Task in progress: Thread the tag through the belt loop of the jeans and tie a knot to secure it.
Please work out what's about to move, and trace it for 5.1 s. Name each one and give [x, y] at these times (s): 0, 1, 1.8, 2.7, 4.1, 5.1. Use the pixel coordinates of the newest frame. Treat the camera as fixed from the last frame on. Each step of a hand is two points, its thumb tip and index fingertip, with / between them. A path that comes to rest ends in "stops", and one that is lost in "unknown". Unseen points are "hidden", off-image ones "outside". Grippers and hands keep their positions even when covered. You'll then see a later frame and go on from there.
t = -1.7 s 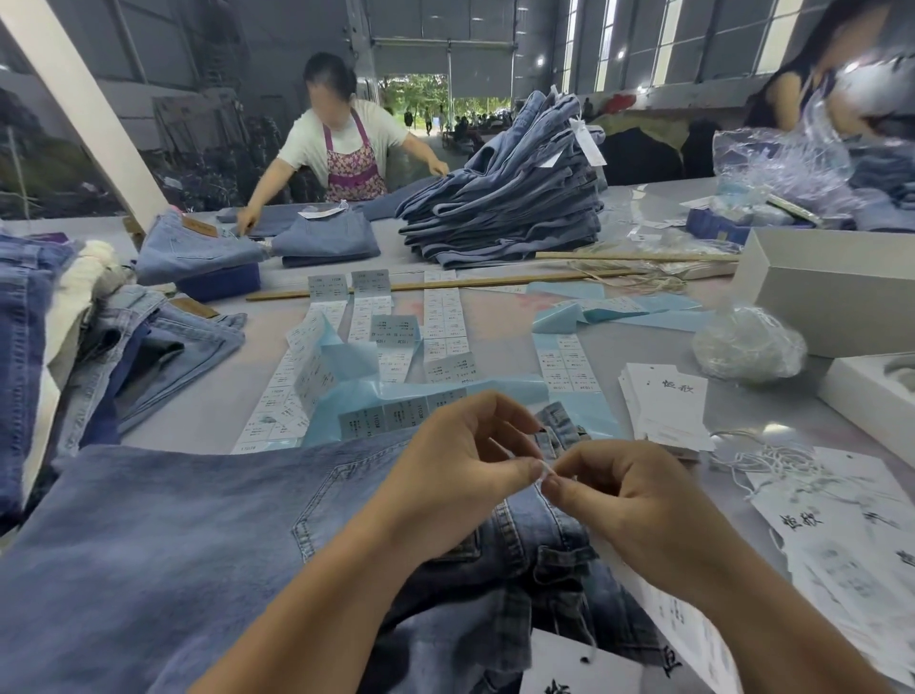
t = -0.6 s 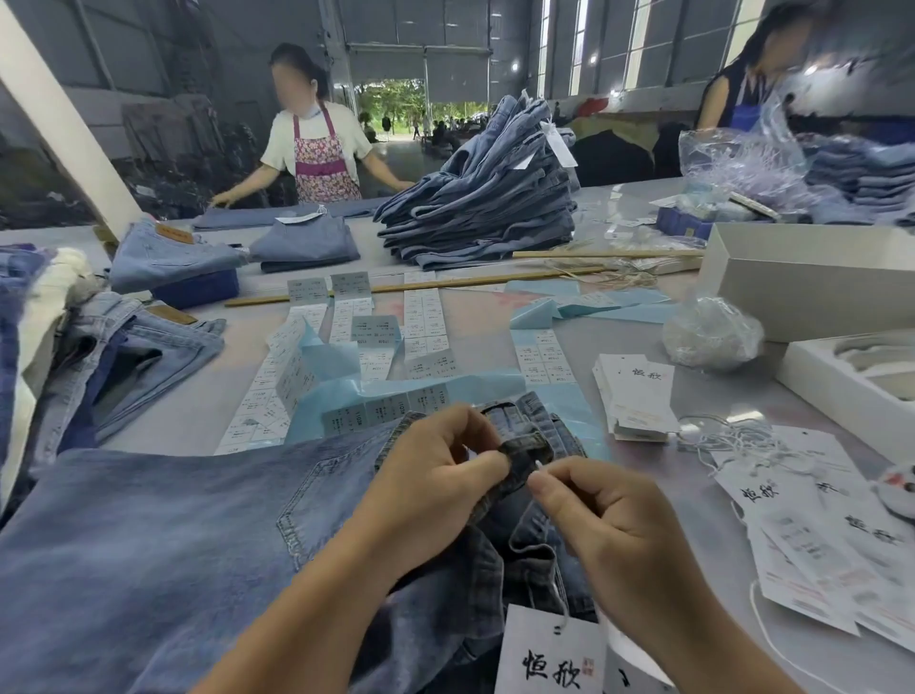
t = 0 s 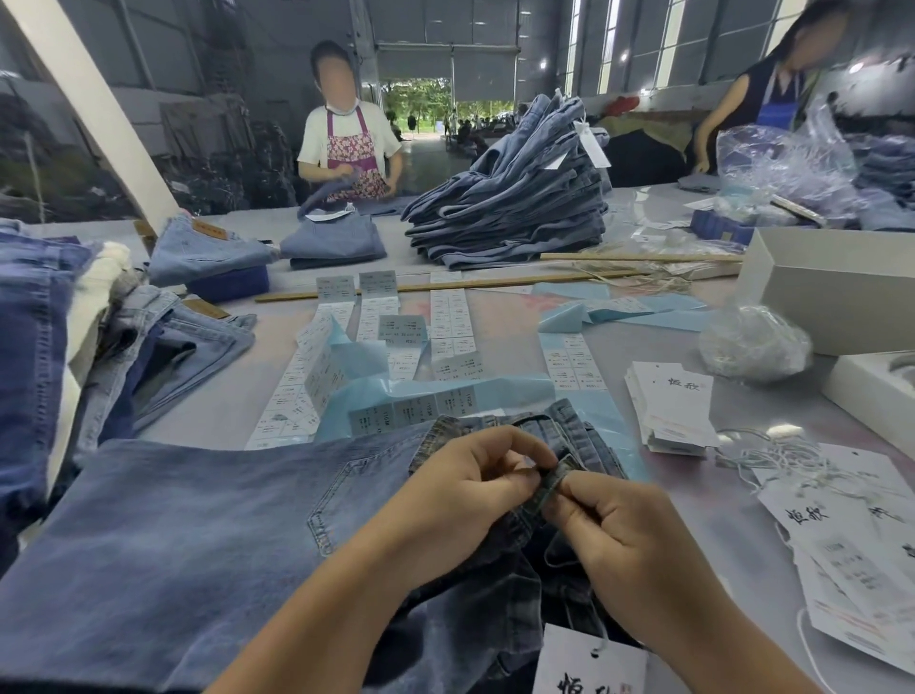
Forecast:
white hang tag with string: hidden [691, 668] [656, 603] [655, 615] [646, 630] [639, 627]
left hand: [537, 475]/[560, 473] [551, 484]/[568, 484] [503, 445]/[512, 444] [599, 463]/[607, 473] [580, 488]/[590, 501] [594, 477]/[595, 508]
right hand: [541, 497]/[575, 530] [547, 508]/[580, 543] [644, 476]/[604, 451] [617, 483]/[607, 395] [602, 508]/[590, 496] [597, 485]/[603, 451]

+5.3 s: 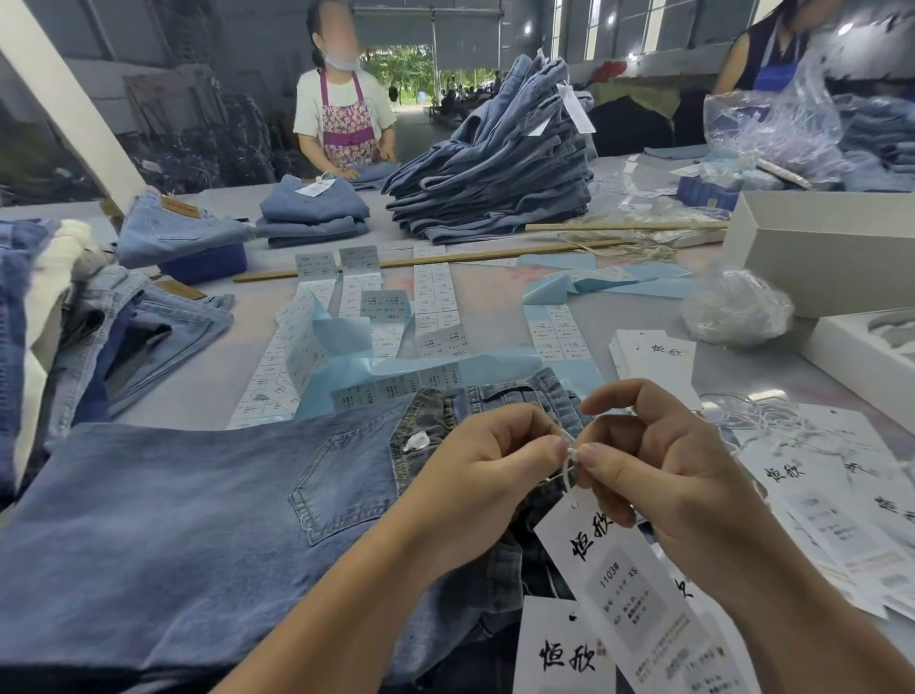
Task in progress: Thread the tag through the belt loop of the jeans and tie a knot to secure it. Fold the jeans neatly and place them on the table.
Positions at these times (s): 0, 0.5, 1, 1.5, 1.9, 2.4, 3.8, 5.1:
white hang tag with string: [615, 584] [613, 585] [613, 589] [615, 595] [614, 586] [604, 566] hidden hidden
dark blue jeans: [14, 343] [14, 343] [14, 343] [14, 343] [14, 343] [14, 343] outside outside
left hand: [568, 441]/[571, 469] [560, 446]/[566, 474] [573, 455]/[563, 475] [561, 458]/[554, 477] [558, 457]/[546, 476] [545, 443]/[539, 460] outside [97, 503]/[95, 463]
right hand: [575, 450]/[579, 414] [575, 457]/[572, 429] [571, 465]/[579, 449] [554, 471]/[572, 454] [544, 464]/[569, 454] [526, 446]/[554, 443] outside [138, 389]/[158, 393]

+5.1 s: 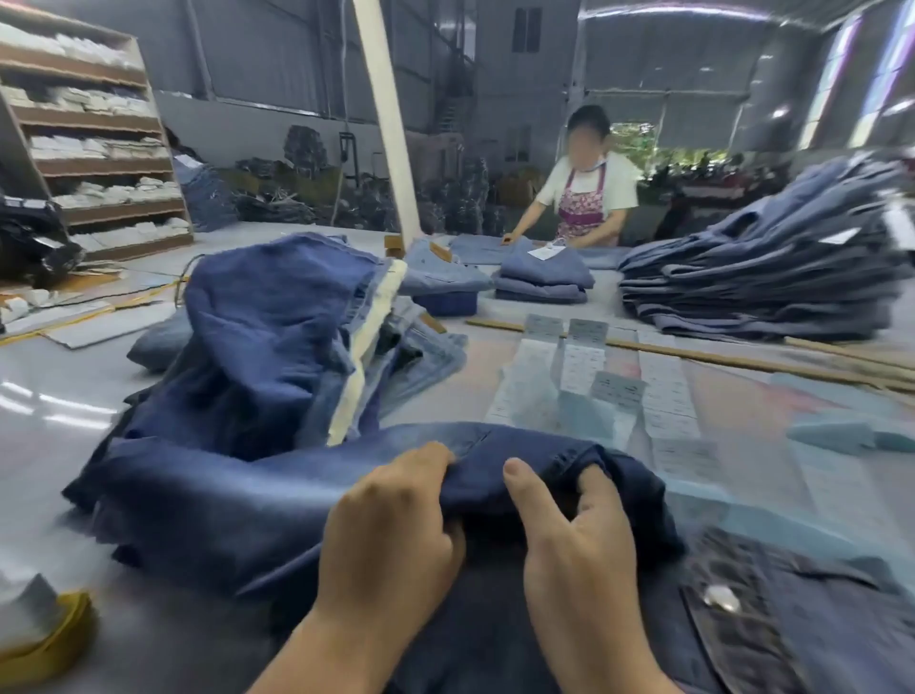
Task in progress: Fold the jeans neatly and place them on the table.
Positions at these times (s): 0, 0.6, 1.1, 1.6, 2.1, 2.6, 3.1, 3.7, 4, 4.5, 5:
dark blue jeans: [307, 479] [297, 487] [256, 435] [305, 454] [279, 435] [272, 412] [267, 402] [256, 412] [250, 405] [253, 412] [269, 390]
left hand: [436, 535]/[450, 502] [487, 594]/[472, 534] [313, 394]/[319, 416] [304, 345]/[367, 367] [219, 235]/[211, 261] [224, 292]/[195, 300] [321, 292]/[280, 321] [265, 328]/[261, 340] [203, 332]/[207, 323] [221, 333]/[229, 313] [285, 301]/[262, 314]
right hand: [513, 457]/[521, 463] [564, 450]/[610, 409] [347, 506]/[335, 422] [370, 476]/[347, 428] [338, 352]/[344, 335] [326, 336]/[339, 334] [313, 379]/[296, 352] [296, 401]/[296, 359] [263, 343]/[291, 358] [290, 334]/[305, 354] [328, 329]/[335, 344]

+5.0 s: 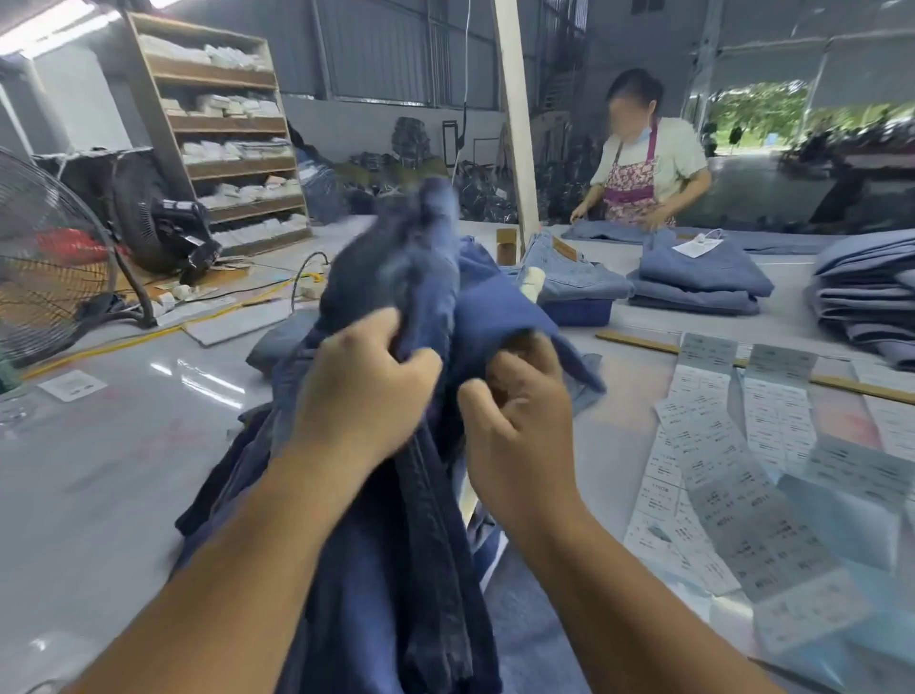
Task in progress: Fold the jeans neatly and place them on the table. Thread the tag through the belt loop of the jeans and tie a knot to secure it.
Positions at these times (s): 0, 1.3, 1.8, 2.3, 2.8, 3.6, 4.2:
dark blue jeans: [393, 479] outside hidden outside outside outside outside

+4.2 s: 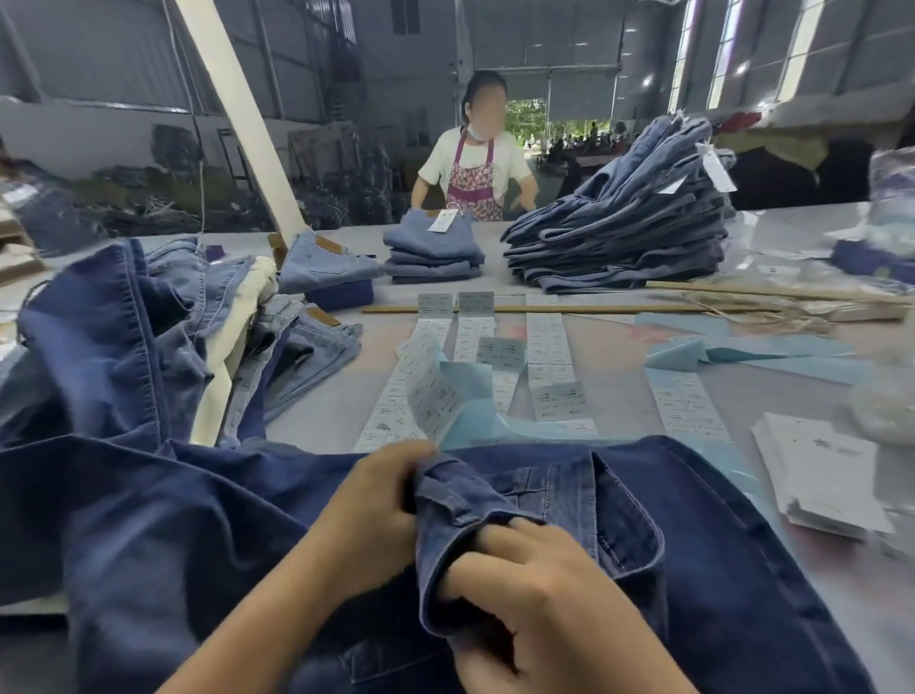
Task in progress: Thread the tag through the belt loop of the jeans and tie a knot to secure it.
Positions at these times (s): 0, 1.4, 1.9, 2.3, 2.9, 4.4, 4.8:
dark blue jeans: [386, 587] [326, 486] hidden hidden hidden [523, 547] [497, 539]
right hand: [460, 623]/[439, 616] [12, 498]/[77, 420] unknown

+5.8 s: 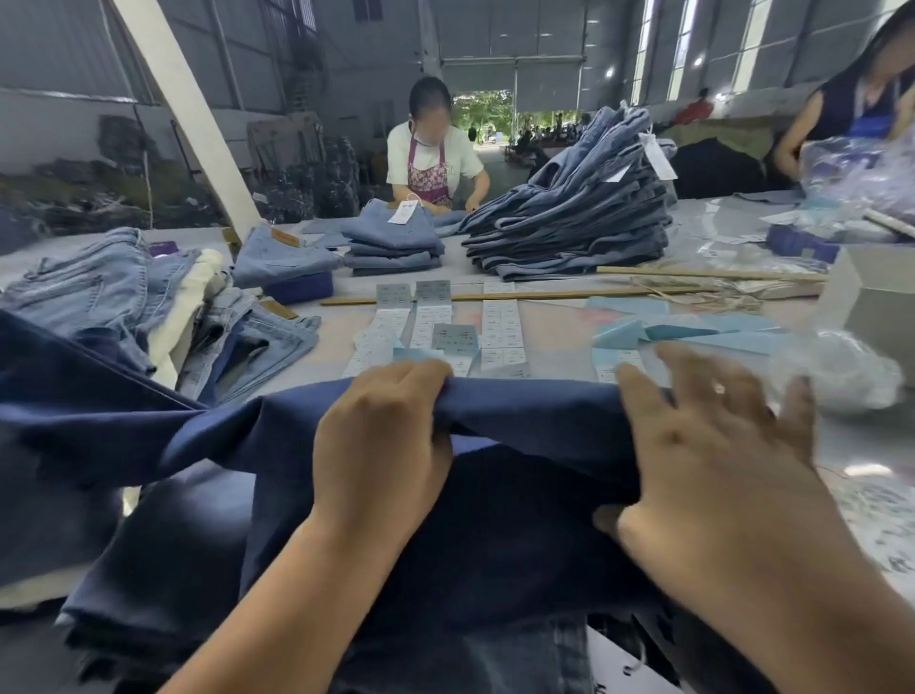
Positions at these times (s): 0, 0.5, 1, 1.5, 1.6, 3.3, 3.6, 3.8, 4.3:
dark blue jeans: [472, 486] [523, 498] [554, 501] [513, 421] [494, 426] [426, 510] [389, 526] [417, 529] [394, 523]
left hand: [414, 425]/[439, 397] [437, 490]/[438, 443] [535, 383]/[552, 339] [434, 451]/[429, 366] [411, 434]/[437, 379] [167, 521]/[168, 434] [147, 506]/[134, 432] [252, 578]/[313, 440] [271, 524]/[282, 515]
right hand: [593, 489]/[609, 344] [629, 478]/[598, 462] [594, 422]/[578, 365] [657, 291]/[640, 268] [656, 262]/[634, 241] [222, 549]/[233, 506] [282, 503]/[348, 481] [477, 453]/[495, 453] [429, 395]/[427, 390]

